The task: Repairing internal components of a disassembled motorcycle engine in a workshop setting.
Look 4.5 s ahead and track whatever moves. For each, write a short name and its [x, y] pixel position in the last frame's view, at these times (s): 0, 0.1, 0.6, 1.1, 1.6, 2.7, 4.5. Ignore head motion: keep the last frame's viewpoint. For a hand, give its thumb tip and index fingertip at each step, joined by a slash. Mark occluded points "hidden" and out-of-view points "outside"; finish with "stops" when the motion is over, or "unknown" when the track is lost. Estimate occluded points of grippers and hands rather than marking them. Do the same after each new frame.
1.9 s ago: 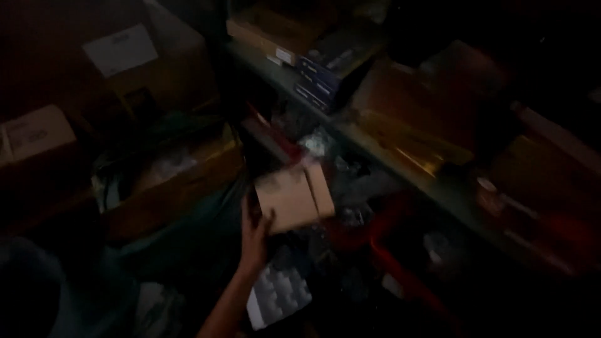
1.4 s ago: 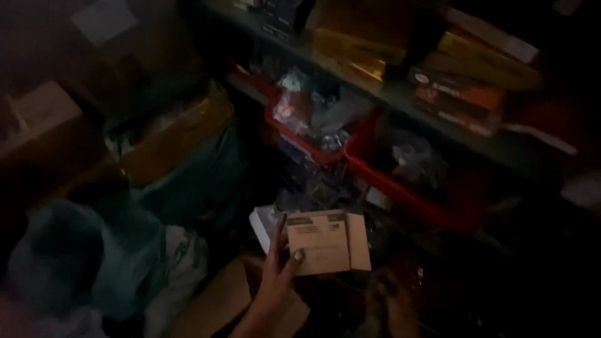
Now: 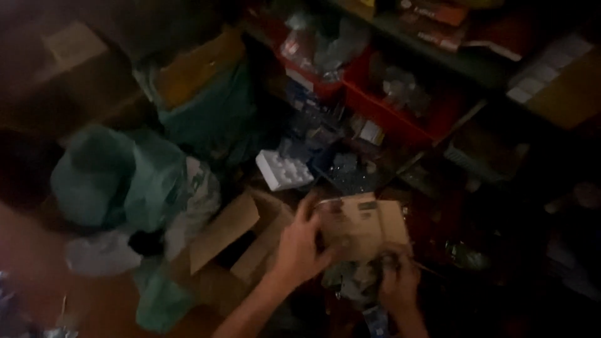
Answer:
small brown cardboard box: [362, 228] [356, 223] [332, 201] [331, 216] [335, 236] [329, 240] [340, 204]
small part in clear plastic wrap: hidden hidden hidden hidden hidden [304, 204] [241, 220]
dirty beige rag: [355, 280] [349, 277] [339, 263] hidden hidden hidden [341, 263]
left hand: [345, 243]/[331, 200] [342, 239]/[331, 195] [305, 243]/[302, 219] [317, 281]/[321, 269] [326, 242]/[327, 235] [300, 207]/[295, 190] [225, 189]/[236, 211]
right hand: [390, 258]/[386, 250] [381, 255]/[377, 250] [364, 236]/[359, 233] [371, 248]/[360, 248] [369, 272]/[363, 263] [366, 256]/[358, 254] [384, 261]/[378, 254]

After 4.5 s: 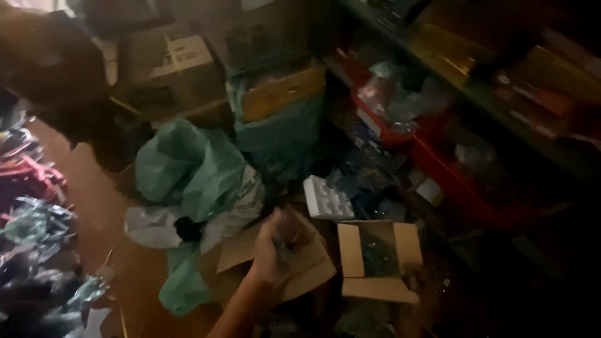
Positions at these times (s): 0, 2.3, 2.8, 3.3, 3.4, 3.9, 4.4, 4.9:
small brown cardboard box: [378, 258] [354, 50] [351, 47] hidden hidden hidden hidden hidden
small part in clear plastic wrap: [283, 246] hidden [323, 122] [223, 252] [197, 298] outside outside outside
dirty beige rag: [362, 317] hidden hidden [323, 298] [304, 320] outside [50, 178] [16, 78]
left hand: [277, 213]/[280, 235] [344, 63]/[344, 71] [325, 108]/[328, 116] [216, 232]/[221, 243] [190, 268]/[196, 274] outside outside outside

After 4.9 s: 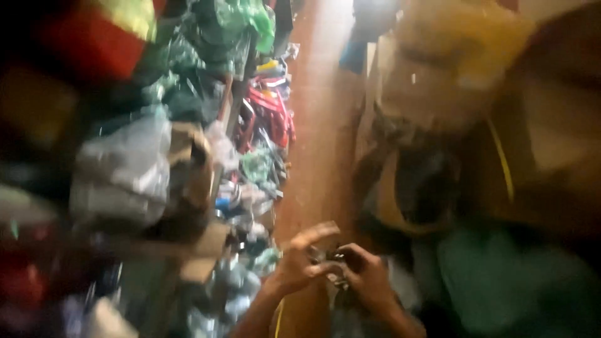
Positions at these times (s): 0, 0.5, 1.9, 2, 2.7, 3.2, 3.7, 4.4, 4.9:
small part in clear plastic wrap: [326, 259] [314, 55] outside outside outside outside outside hidden hidden
dirty beige rag: [342, 289] [324, 76] outside outside outside outside outside outside outside
left hand: [334, 262]/[334, 236] [317, 47]/[317, 46] outside outside outside outside outside outside outside
right hand: [342, 263]/[340, 254] [327, 63]/[325, 60] outside outside outside outside outside outside outside

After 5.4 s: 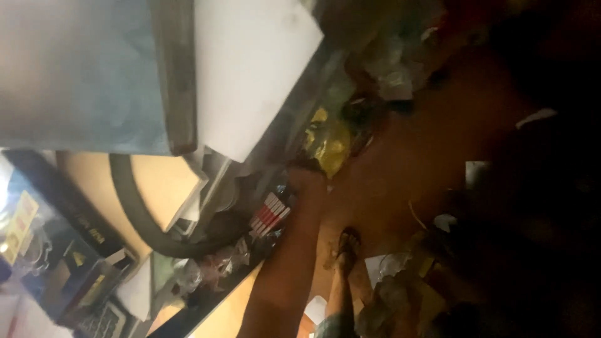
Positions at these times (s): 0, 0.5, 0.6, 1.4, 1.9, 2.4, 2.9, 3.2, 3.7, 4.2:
dirty beige rag: hidden hidden hidden [315, 188] [303, 184] [301, 186] [299, 183] [300, 183] [300, 183] [307, 190]
slim roller chain box: hidden hidden hidden hidden hidden hidden hidden hidden [298, 148] [310, 161]
left hand: [284, 161]/[293, 149] [258, 189]/[265, 173] [262, 199]/[269, 184] [269, 174]/[279, 168] [279, 167]/[285, 165] [276, 171]/[284, 168] [259, 154]/[268, 151] [262, 148]/[272, 146] [282, 160]/[292, 159] [290, 169]/[298, 170]
right hand: [436, 284]/[435, 273] [428, 306]/[427, 290] [421, 292]/[420, 276] [307, 159]/[310, 151] [287, 160]/[292, 157] [285, 156]/[291, 160] [287, 148]/[292, 159] [289, 148]/[292, 160] [296, 156]/[298, 163] [307, 168]/[309, 169]

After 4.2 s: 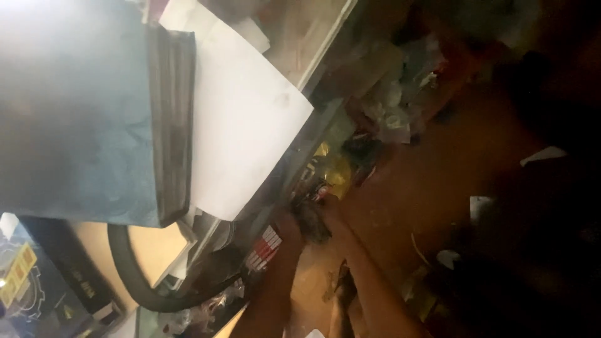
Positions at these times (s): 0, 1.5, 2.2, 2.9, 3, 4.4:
dirty beige rag: [312, 222] hidden outside outside outside outside
slim roller chain box: [316, 193] outside outside outside outside outside
left hand: [295, 202]/[304, 203] outside outside outside outside outside

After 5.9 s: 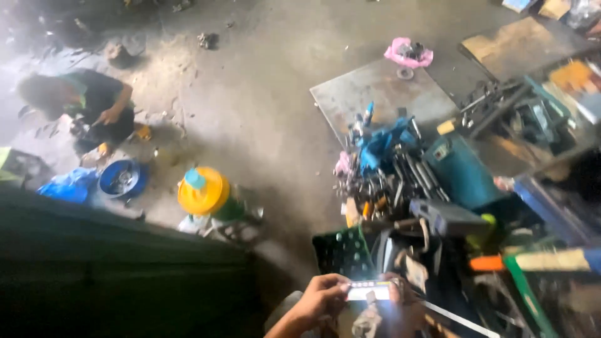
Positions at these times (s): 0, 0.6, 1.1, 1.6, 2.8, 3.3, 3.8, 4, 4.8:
dirty beige rag: [368, 319] [284, 114] [247, 25] outside outside outside outside outside outside
slim roller chain box: [368, 291] [281, 74] [240, 7] outside outside outside outside outside outside
red plastic chain packet: hidden [262, 79] [226, 15] outside outside outside outside outside outside
left hand: [346, 288]/[350, 288] [255, 81]/[255, 82] [223, 6]/[221, 4] outside outside outside outside outside outside

